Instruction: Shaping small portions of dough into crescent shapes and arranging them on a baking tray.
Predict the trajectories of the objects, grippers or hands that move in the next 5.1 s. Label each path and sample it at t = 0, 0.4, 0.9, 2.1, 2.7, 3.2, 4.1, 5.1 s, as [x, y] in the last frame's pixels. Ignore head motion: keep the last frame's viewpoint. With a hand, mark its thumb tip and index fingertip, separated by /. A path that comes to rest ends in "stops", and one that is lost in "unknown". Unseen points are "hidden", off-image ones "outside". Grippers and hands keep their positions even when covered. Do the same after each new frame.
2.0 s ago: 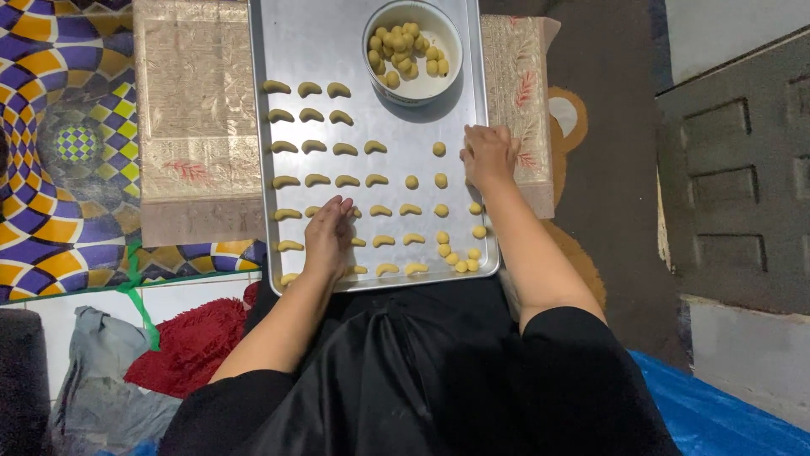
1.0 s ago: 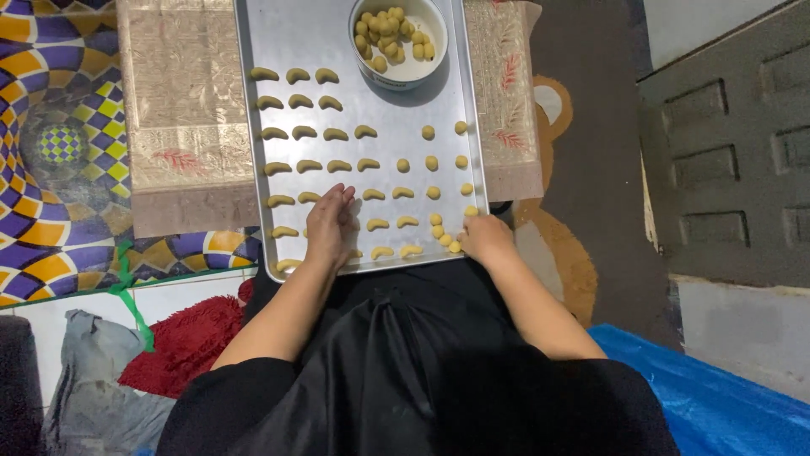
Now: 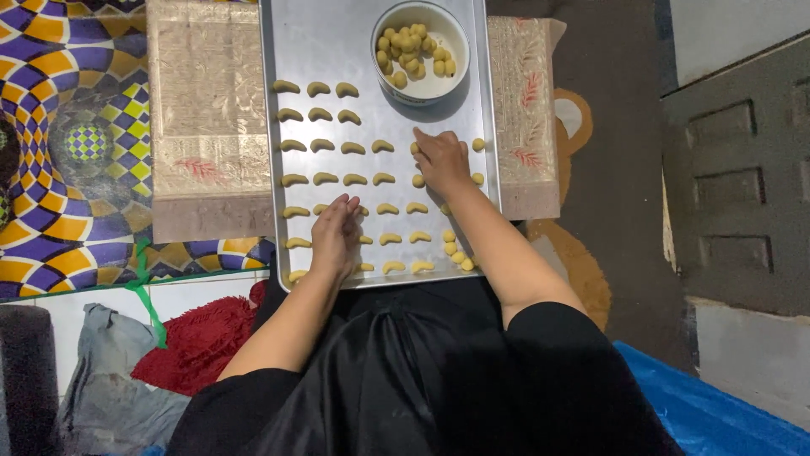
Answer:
yellow dough piece: [458, 257] [458, 257] [456, 253] [487, 255] [488, 248] [493, 233] [483, 230] [479, 181]
left hand: [341, 206]/[345, 197] [353, 207]/[356, 198] [361, 207]/[364, 197] [363, 207]/[365, 198] [360, 206]/[362, 198] [360, 207]/[363, 199] [358, 208]/[362, 199] [349, 203]/[353, 196]
right hand: [417, 154]/[415, 134] [468, 242]/[470, 238] [444, 253]/[452, 240] [489, 259]/[482, 245] [487, 254]/[483, 245] [490, 241]/[491, 232] [481, 235]/[482, 225] [474, 186]/[475, 177]

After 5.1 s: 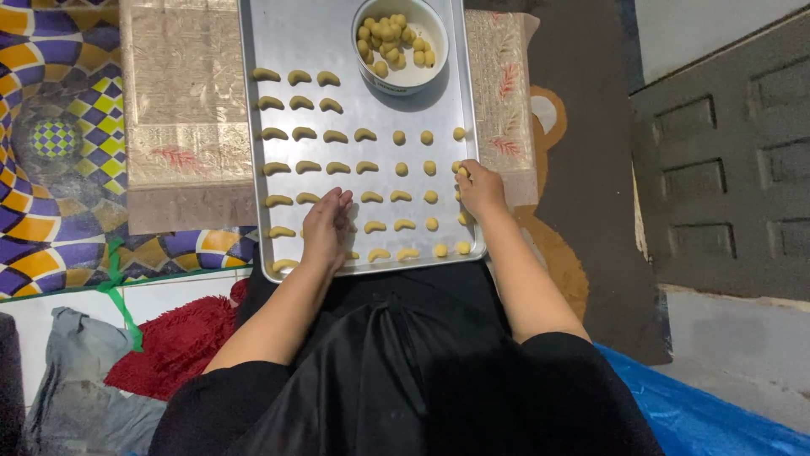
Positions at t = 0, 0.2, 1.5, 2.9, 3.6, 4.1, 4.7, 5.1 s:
yellow dough piece: [462, 171] [462, 166] hidden [356, 125] stops
left hand: [335, 196]/[339, 189] [326, 194]/[331, 187] [307, 187]/[311, 180] [322, 198]/[395, 186] [320, 194]/[392, 185] [342, 207]/[411, 203] [322, 198]/[389, 192] [327, 196]/[402, 194]
right hand: [457, 177]/[458, 168] [456, 172]/[464, 161] [357, 120]/[359, 108] [357, 241]/[377, 178] [367, 247]/[386, 177] [357, 229]/[388, 168] [338, 297]/[364, 204] [355, 247]/[386, 181]

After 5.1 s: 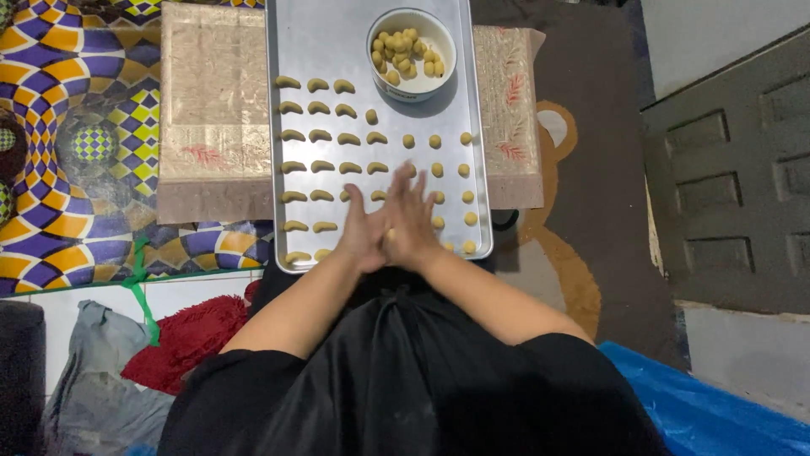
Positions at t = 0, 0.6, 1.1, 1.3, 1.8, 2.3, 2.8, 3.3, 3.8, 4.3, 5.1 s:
left hand: [339, 186]/[410, 186] [345, 193]/[388, 186] [334, 185]/[401, 179] [348, 193]/[389, 172] [330, 187]/[386, 187] [340, 191]/[414, 196] [336, 188]/[403, 192] [335, 193]/[395, 183] [332, 187]/[396, 185] [356, 204]/[397, 196] [339, 187]/[403, 169]
right hand: [365, 236]/[395, 172] [356, 258]/[381, 187] [360, 246]/[391, 176] [353, 265]/[374, 185] [359, 272]/[369, 200] [371, 219]/[401, 164] [361, 242]/[386, 180] [359, 278]/[370, 204] [377, 227]/[392, 179] [370, 239]/[399, 161] [365, 254]/[389, 184]

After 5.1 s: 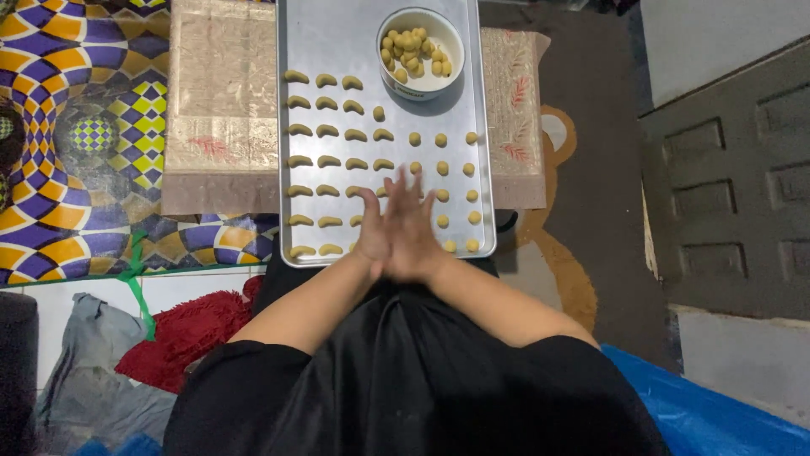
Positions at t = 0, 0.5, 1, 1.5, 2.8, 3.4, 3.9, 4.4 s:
yellow dough piece: hidden hidden hidden [385, 216] [385, 109] [383, 91] [383, 90] [388, 94]
yellow dough piece: [378, 113] [378, 113] [378, 113] [378, 113] [378, 113] [378, 113] [378, 113] [367, 184]
left hand: [349, 180]/[412, 167] [343, 193]/[400, 180] [344, 190]/[402, 178] [338, 180]/[405, 173] [357, 161]/[364, 162] [366, 165]/[370, 161] [362, 167]/[368, 165] [346, 167]/[370, 170]
right hand: [372, 249]/[399, 180] [373, 257]/[395, 184] [381, 212]/[422, 153] [387, 227]/[401, 178] [386, 122]/[388, 111] [385, 105]/[389, 96] [388, 108]/[393, 96] [367, 191]/[366, 176]

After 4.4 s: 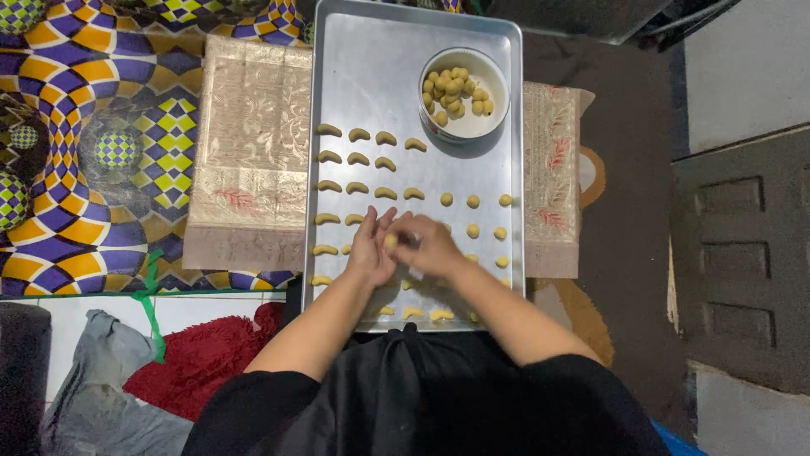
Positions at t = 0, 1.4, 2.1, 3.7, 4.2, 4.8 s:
left hand: [369, 209]/[392, 209] [389, 244]/[434, 244] [379, 240]/[437, 243] [405, 252]/[444, 250] [422, 266]/[428, 242] [379, 241]/[444, 251]
right hand: [390, 241]/[390, 225] [401, 286]/[435, 217] [394, 274]/[439, 221] [392, 277]/[431, 215] [383, 303]/[408, 237] [408, 270]/[427, 220]

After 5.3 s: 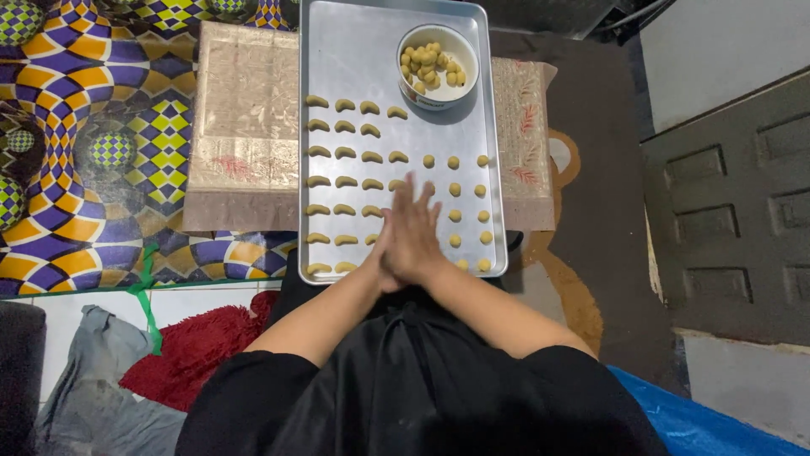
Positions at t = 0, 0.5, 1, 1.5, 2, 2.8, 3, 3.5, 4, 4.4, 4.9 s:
yellow dough piece: hidden hidden hidden hidden [399, 239] [404, 242] [404, 225] [399, 141] stops
left hand: [375, 207]/[428, 214] [376, 246]/[387, 210] [358, 206]/[416, 205] [361, 197]/[414, 193] [345, 199]/[408, 196] [384, 196]/[400, 188] [374, 185]/[385, 177] [371, 182]/[375, 177] stops
right hand: [386, 236]/[406, 179] [374, 252]/[396, 196] [382, 239]/[413, 184] [392, 223]/[418, 179] [408, 232]/[411, 197] [400, 245]/[400, 235] [407, 228]/[405, 215] [403, 146]/[405, 135] [396, 143]/[400, 129] [401, 145]/[407, 133] [412, 136]/[419, 121]

